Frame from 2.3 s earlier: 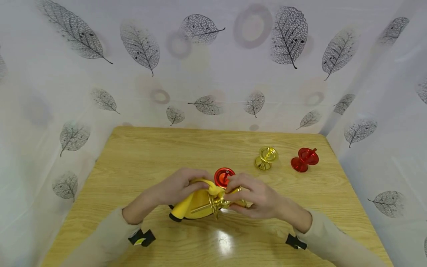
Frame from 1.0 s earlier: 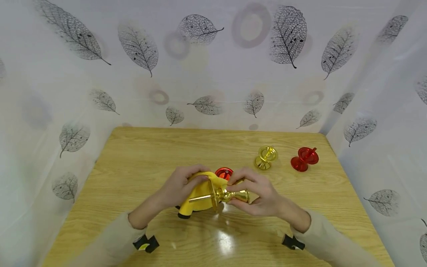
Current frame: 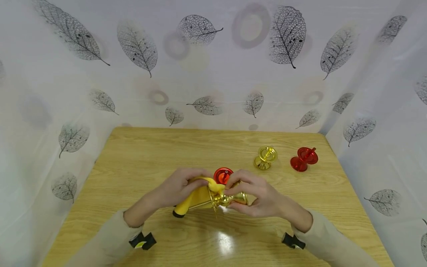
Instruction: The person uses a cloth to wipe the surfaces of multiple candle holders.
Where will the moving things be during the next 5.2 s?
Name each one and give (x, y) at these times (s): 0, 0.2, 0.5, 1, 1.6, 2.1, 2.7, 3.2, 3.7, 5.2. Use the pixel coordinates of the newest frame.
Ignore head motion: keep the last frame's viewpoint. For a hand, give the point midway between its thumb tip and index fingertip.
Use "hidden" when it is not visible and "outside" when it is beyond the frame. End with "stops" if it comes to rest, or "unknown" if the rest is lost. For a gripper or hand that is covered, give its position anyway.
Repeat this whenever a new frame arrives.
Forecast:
yellow cloth with black trim: (197, 196) (197, 190) (195, 174) (195, 173) (205, 181) (209, 184) (208, 186) (211, 189) stops
gold candle holder: (222, 200) (221, 195) (227, 187) (228, 165) (225, 166) (224, 164) (222, 165) (223, 166) (225, 166) (223, 170)
left hand: (210, 182) (209, 177) (195, 160) (190, 160) (203, 166) (209, 168) (208, 167) (212, 168) stops
right hand: (226, 201) (226, 197) (230, 189) (231, 164) (227, 166) (225, 165) (222, 167) (223, 169) (225, 169) (224, 172)

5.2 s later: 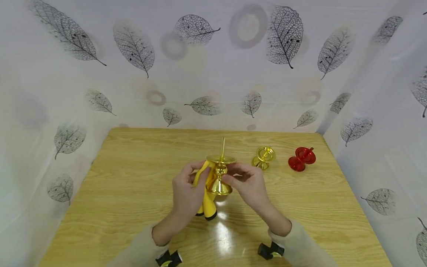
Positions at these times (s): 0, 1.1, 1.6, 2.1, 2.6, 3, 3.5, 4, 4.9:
gold candle holder: (221, 171) (224, 169) (223, 170) (225, 169) (225, 172) (227, 170) (225, 172) (226, 174) (232, 169)
left hand: (209, 168) (211, 169) (211, 170) (213, 173) (212, 170) (214, 173) (212, 171) (211, 173) (199, 171)
right hand: (222, 173) (225, 174) (224, 174) (227, 172) (224, 175) (226, 173) (225, 176) (227, 177) (235, 163)

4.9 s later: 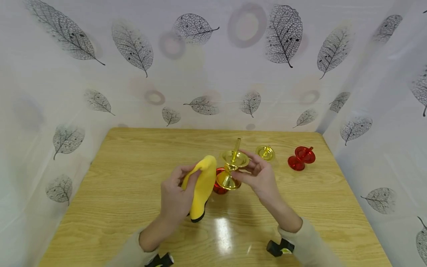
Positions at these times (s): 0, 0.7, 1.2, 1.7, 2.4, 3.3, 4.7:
yellow cloth with black trim: (202, 185) (178, 179) (177, 178) (178, 180) (178, 181) (179, 182) (182, 181)
gold candle holder: (232, 168) (232, 147) (223, 150) (221, 152) stops
left hand: (198, 171) (172, 163) (169, 162) (169, 162) (170, 164) stops
right hand: (234, 163) (235, 145) (225, 148) (224, 150) (230, 152) (267, 168) (264, 155)

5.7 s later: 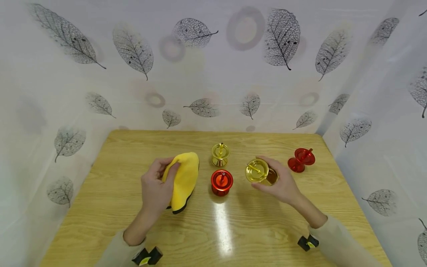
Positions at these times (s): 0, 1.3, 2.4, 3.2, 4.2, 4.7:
yellow cloth with black trim: (184, 180) (208, 196) (208, 193) (212, 198) (215, 186) (208, 190)
gold candle holder: (261, 172) (236, 190) (241, 183) stops
left hand: (177, 163) (218, 183) (218, 192) (224, 191) (226, 189) (212, 178)
right hand: (254, 171) (229, 189) (235, 185) (229, 188) (229, 181) (230, 182)

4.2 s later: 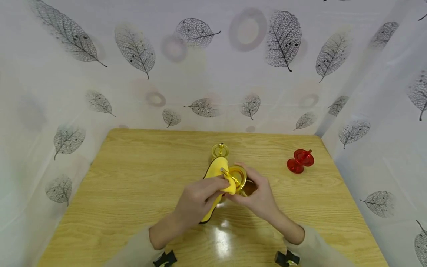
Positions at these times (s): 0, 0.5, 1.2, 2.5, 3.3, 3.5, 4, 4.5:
yellow cloth with black trim: (216, 185) (209, 189) (214, 192) (207, 198) (205, 184) (212, 188) (217, 189) (217, 194)
gold candle holder: (240, 181) (240, 183) (236, 181) (234, 181) (237, 185) (236, 189) (237, 184) (238, 184)
left hand: (227, 189) (213, 177) (225, 186) (218, 181) (211, 176) (216, 181) (225, 191) (225, 192)

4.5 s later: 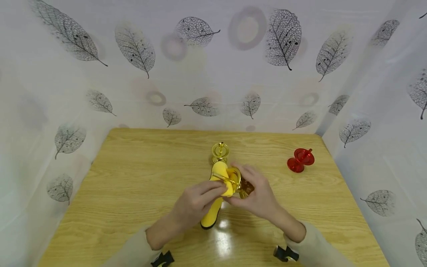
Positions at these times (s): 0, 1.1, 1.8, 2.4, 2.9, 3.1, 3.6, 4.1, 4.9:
yellow cloth with black trim: (217, 192) (201, 191) (205, 182) (209, 180) (210, 190) (210, 192) (203, 186) (204, 202) (207, 188)
gold candle holder: (238, 183) (237, 184) (233, 185) (238, 189) (232, 191) (231, 192) (236, 195) (229, 195) (237, 189)
left hand: (225, 191) (202, 181) (208, 176) (227, 194) (225, 188) (224, 188) (226, 197) (223, 189) (212, 179)
right hand: (227, 181) (230, 181) (228, 183) (225, 186) (225, 187) (224, 188) (222, 195) (223, 191) (228, 187)

